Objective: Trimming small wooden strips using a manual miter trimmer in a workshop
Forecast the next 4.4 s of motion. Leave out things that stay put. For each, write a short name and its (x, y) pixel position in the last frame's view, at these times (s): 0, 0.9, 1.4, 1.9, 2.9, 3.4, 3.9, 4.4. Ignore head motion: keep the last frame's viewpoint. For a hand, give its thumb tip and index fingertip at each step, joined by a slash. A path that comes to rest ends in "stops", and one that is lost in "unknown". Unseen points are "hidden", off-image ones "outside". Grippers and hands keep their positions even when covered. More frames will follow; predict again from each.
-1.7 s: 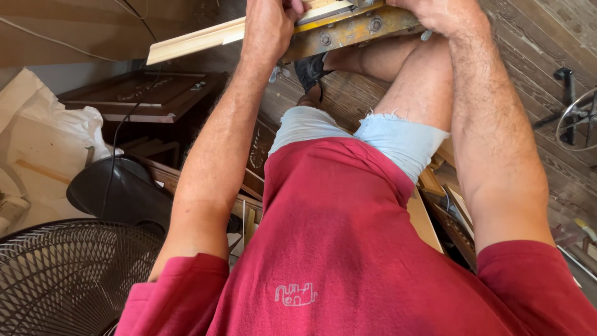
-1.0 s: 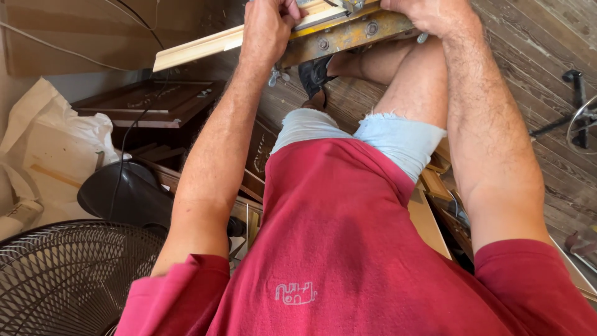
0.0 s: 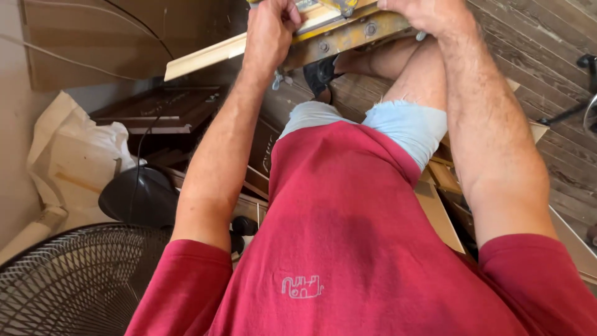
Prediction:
short thin wooden strip: (291, 34) (292, 31) (282, 34) (262, 21) stops
left hand: (290, 22)/(296, 27) (297, 23)/(305, 17) (294, 28)/(305, 16) (272, 20)/(280, 3) (270, 20)/(279, 14) (266, 17)/(274, 13) (264, 15)/(275, 14) (269, 10)/(276, 8)
right hand: (379, 2)/(405, 2) (381, 7)/outside (383, 4)/outside (387, 8)/outside outside outside outside outside

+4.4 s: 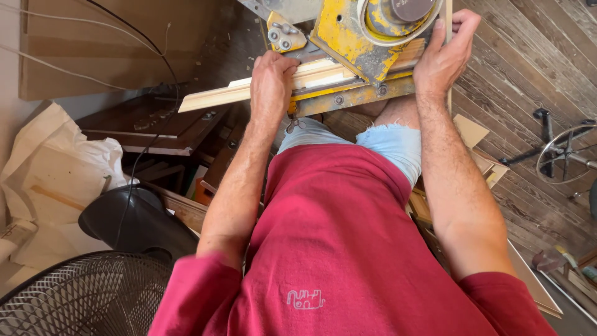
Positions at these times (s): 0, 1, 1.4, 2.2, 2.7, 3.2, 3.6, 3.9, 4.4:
long thin wooden strip: (450, 56) (467, 93) (467, 93) (461, 89) (466, 93) stops
right hand: (445, 21)/(450, 25) (447, 20)/(451, 27) (446, 21)/(451, 27) (447, 22)/(450, 27) (448, 22)/(458, 18) (446, 24)/(460, 16) (445, 23)/(456, 20) stops

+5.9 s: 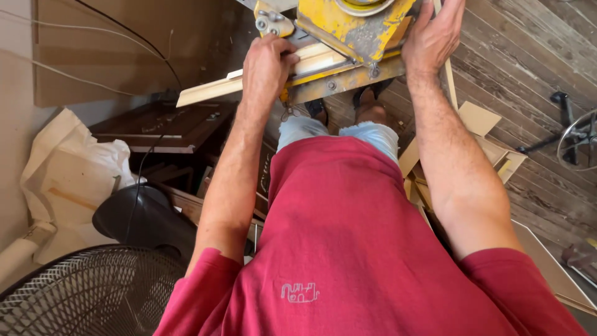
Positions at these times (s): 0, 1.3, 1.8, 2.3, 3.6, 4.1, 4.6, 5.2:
long thin wooden strip: (448, 65) (425, 158) (416, 149) (418, 145) (416, 148) (418, 147) (415, 153) (415, 155)
short thin wooden strip: (278, 62) (397, 109) (397, 121) (371, 122) (375, 128) (381, 127) (391, 133) (379, 133)
left hand: (295, 58)/(294, 52) (385, 118)/(396, 101) (384, 132)/(402, 104) (359, 132)/(369, 120) (377, 141)/(369, 125) (386, 142)/(369, 126) (397, 146)/(384, 131) (390, 145)/(373, 131)
right hand: outside (422, 142)/(426, 144) (414, 136)/(415, 135) (415, 131)/(416, 130) (413, 130)/(417, 134) (416, 128)/(421, 133) (413, 134)/(417, 140) (415, 134)/(417, 139)

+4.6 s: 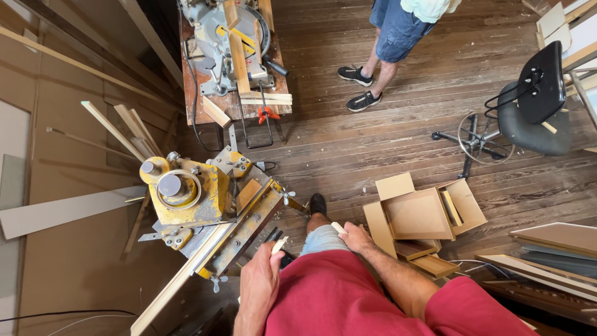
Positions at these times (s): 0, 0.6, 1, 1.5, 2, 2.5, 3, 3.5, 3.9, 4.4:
long thin wooden strip: (355, 245) (357, 247) (354, 245) (359, 245) (362, 91) (347, 202) (380, 205) (417, 183) (443, 139) (404, 84)
short thin wooden strip: (275, 249) (273, 255) (270, 257) (267, 257) (261, 274) (286, 243) (313, 210) (378, 171) (404, 139) (397, 103)
left hand: (280, 255)/(276, 251) (284, 257)/(272, 256) (280, 258)/(270, 259) (277, 259)/(265, 264) (287, 255)/(275, 270) (296, 236)/(304, 222) (332, 202)/(329, 187) (410, 176)/(408, 185) (427, 133)/(420, 133) (414, 88)/(402, 92)
right hand: (340, 234)/(348, 235) (341, 233)/(347, 234) (340, 233)/(344, 234) (339, 219)/(338, 221) (368, 153)/(367, 151) (323, 200)/(317, 188) (339, 202)/(335, 197) (398, 171)/(371, 159) (477, 124)/(464, 112) (543, 55)/(549, 42)

